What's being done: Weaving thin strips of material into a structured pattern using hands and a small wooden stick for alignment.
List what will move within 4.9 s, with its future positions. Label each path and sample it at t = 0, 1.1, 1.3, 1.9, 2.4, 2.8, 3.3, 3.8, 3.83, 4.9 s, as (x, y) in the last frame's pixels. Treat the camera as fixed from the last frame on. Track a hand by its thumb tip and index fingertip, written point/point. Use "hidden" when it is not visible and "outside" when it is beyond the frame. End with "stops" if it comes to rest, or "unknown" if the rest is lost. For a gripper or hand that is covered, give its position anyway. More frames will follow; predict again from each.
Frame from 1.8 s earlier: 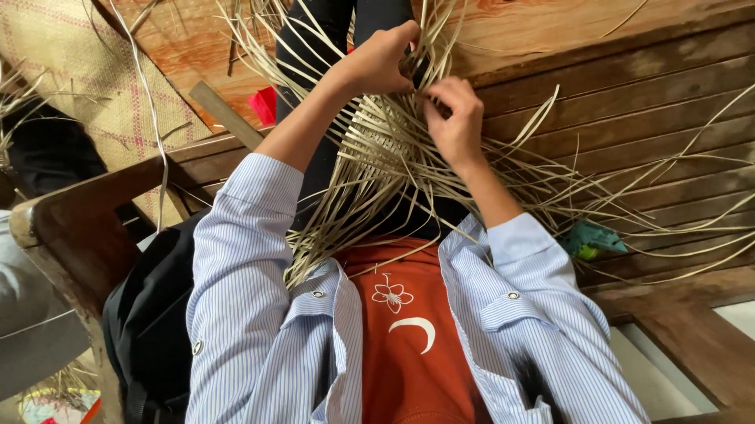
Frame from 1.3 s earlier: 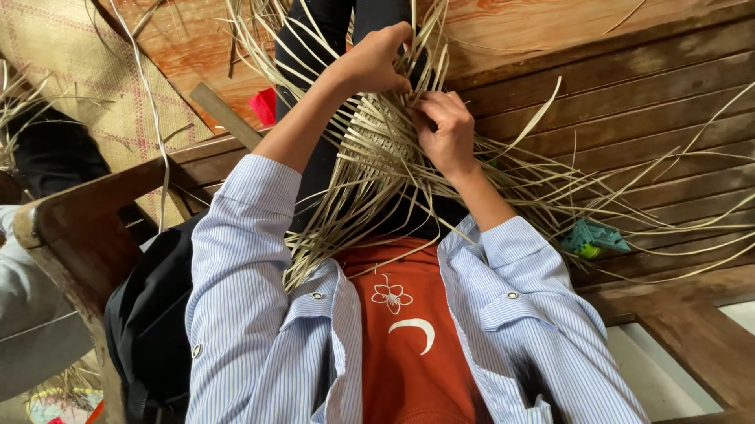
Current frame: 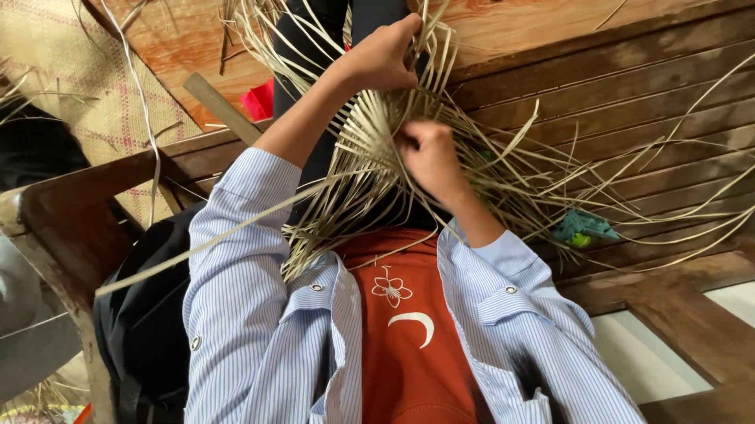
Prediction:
partly woven straw piece with loose strips: (380, 132) (380, 137) (381, 136) (387, 136) (397, 133) (392, 135) (388, 135) (388, 136) (389, 136) (381, 137)
left hand: (411, 79)/(411, 48) (409, 83)/(412, 58) (409, 86)/(414, 57) (410, 83)/(427, 56) (415, 89)/(429, 52) (417, 82)/(407, 83) (415, 78)/(404, 76) (410, 87)/(414, 67) stops
right hand: (401, 142)/(393, 139) (402, 121)/(421, 113) (408, 118)/(415, 114) (435, 79)/(443, 80) (517, 10)/(505, 19) (429, 79)/(426, 81) (426, 93)/(427, 92) (421, 90)/(421, 82) (422, 91)/(421, 84) (402, 176)/(388, 152)

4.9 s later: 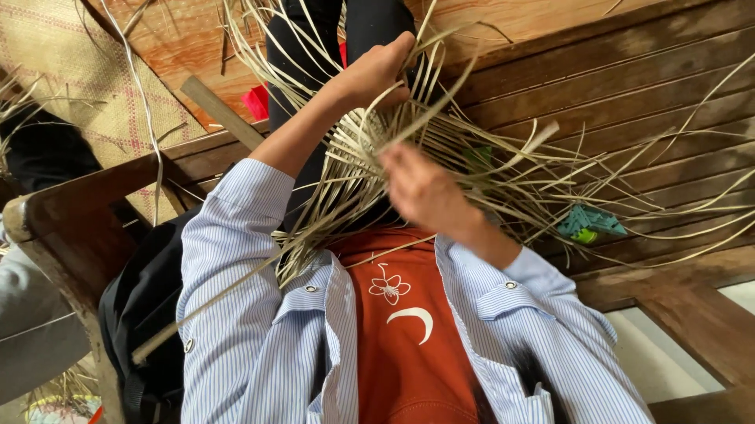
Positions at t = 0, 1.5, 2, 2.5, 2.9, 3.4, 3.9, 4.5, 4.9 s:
left hand: (401, 89)/(407, 68) (403, 91)/(401, 69) (401, 92)/(403, 69) (402, 93)/(398, 70) (400, 97)/(405, 74) (402, 97)/(402, 75) (410, 101)/(407, 74) (414, 96)/(408, 63) (408, 112)/(403, 99)
right hand: (393, 179)/(379, 155) (420, 103)/(413, 104) (413, 84)/(424, 72) (407, 116)/(413, 99) (414, 126)/(427, 106) (425, 114)/(427, 113) (420, 98)/(425, 75) (385, 103)/(405, 18) (457, 21)/outside

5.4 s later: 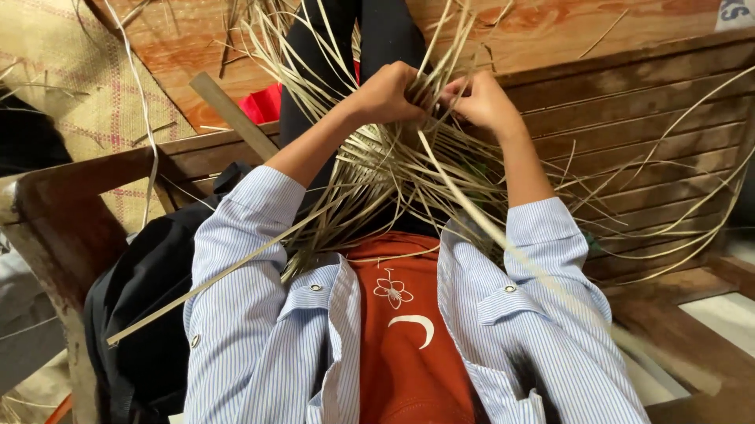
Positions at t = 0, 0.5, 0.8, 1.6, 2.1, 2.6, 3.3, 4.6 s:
left hand: (423, 117)/(419, 110) (425, 109)/(427, 92) (434, 117)/(419, 91) (433, 118)/(441, 91) (432, 116)/(444, 90) (432, 119)/(434, 94) (428, 114)/(421, 106) (428, 120)/(435, 109)
right hand: (439, 98)/(438, 103) (434, 129)/(431, 127) (425, 145)/(422, 139) (433, 142)/(440, 126) (442, 129)/(440, 126) (438, 110)/(458, 81) (428, 137)/(433, 120) (443, 124)/(441, 120)

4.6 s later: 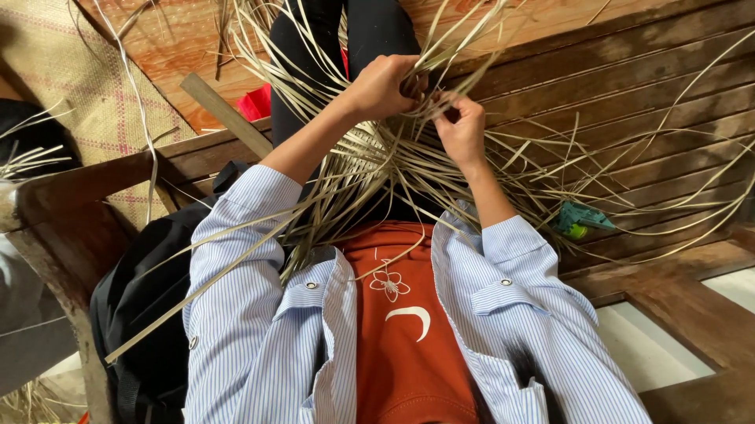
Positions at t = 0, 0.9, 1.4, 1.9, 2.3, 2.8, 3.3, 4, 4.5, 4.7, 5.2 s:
partly woven straw piece with loose strips: (380, 146) (378, 151) (373, 159) (377, 150) (382, 151) (371, 141) (370, 129) stops
left hand: (413, 103)/(420, 91) (409, 100)/(430, 61) (415, 116)/(413, 81) (416, 112)/(424, 52) (420, 114)/(422, 53) (412, 91)/(395, 79) (389, 89)/(387, 59) (368, 81)/(366, 79) (358, 75)/(363, 79) (357, 72)/(361, 80) (354, 73)/(348, 78)
right hand: (429, 106)/(427, 103) (406, 104)/(410, 89) (400, 35)/(404, 16) unknown

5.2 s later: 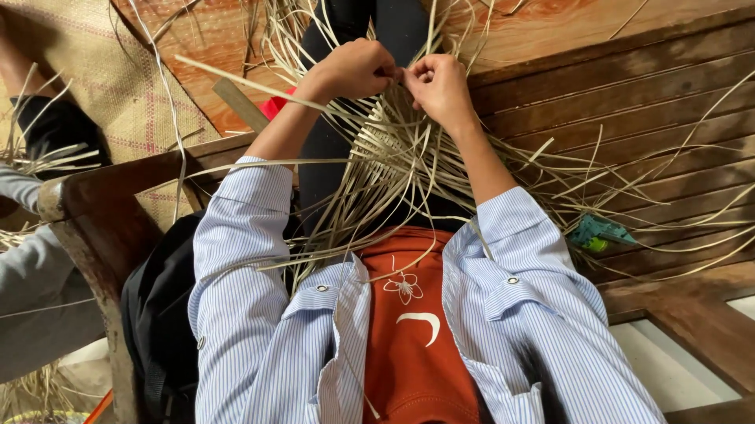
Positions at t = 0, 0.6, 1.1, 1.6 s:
right hand: (401, 72)/(404, 84) (397, 66)/(400, 71) (393, 108)/(395, 111) (409, 111)/(407, 99)

